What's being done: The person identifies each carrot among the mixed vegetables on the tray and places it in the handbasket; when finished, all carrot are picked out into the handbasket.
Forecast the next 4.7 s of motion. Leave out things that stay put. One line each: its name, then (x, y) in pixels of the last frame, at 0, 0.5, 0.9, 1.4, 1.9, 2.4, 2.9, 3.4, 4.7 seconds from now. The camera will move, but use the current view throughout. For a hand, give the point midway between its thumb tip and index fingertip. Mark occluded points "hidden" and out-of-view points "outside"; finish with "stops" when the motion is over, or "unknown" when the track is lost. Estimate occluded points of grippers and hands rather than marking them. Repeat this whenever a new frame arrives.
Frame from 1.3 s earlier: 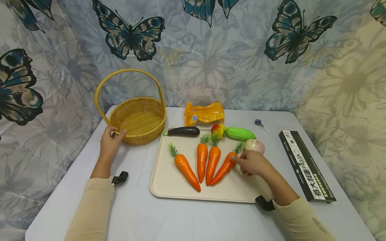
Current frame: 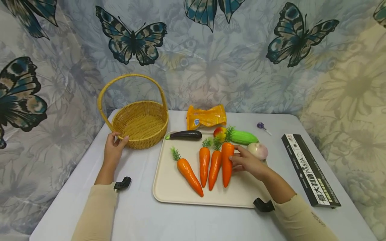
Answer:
orange toy carrot: (227, 163) (218, 149) (210, 144) (192, 133) (172, 127) (155, 119) (141, 116) (135, 123) (148, 126)
right hand: (234, 153) (224, 142) (215, 135) (198, 127) (177, 122) (160, 112) (147, 109) (141, 119) (149, 123)

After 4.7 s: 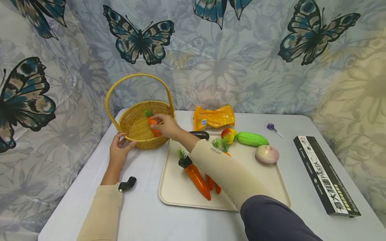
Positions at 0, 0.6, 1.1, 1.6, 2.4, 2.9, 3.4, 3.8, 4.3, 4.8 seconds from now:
orange toy carrot: (218, 185) (218, 185) (218, 185) (218, 185) (221, 175) (225, 174) (220, 164) (206, 153) (188, 142) (166, 126)
right hand: (155, 123) (189, 135) (216, 147) (229, 159) (229, 163) (229, 160) (225, 152) (211, 144) (191, 133) (171, 120)

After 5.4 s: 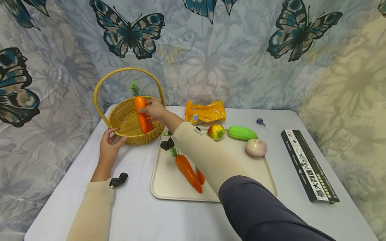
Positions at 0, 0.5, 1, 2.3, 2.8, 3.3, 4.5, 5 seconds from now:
orange toy carrot: (142, 112) (135, 118) (137, 120) (137, 124) stops
orange toy carrot: (200, 175) (200, 175) (200, 175) (200, 175) (200, 175) (200, 175) (199, 165) (201, 166)
right hand: (146, 107) (140, 113) (143, 117) (165, 115) (191, 131) (207, 145) (208, 159) (209, 161)

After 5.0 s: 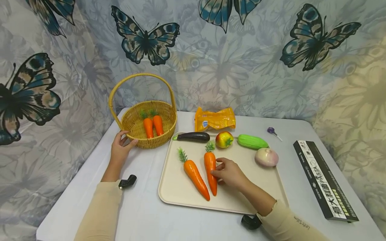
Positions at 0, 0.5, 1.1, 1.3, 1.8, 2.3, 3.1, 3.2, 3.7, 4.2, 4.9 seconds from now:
orange toy carrot: (211, 172) (206, 154) (182, 133) (172, 126) (153, 114) (146, 119) (140, 129) stops
right hand: (218, 168) (212, 151) (188, 130) (178, 124) (158, 111) (152, 116) (150, 122) (150, 122) (156, 124) (183, 140) (203, 162)

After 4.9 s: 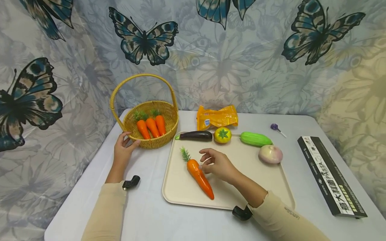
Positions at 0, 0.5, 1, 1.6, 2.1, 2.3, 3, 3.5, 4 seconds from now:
orange toy carrot: (200, 177) (197, 178) (192, 172) (182, 146) (172, 129) (169, 122) (163, 112) (167, 115) (166, 120)
right hand: (205, 161) (201, 172) (196, 166) (187, 140) (177, 124) (175, 116) (169, 107) (174, 111) (175, 113)

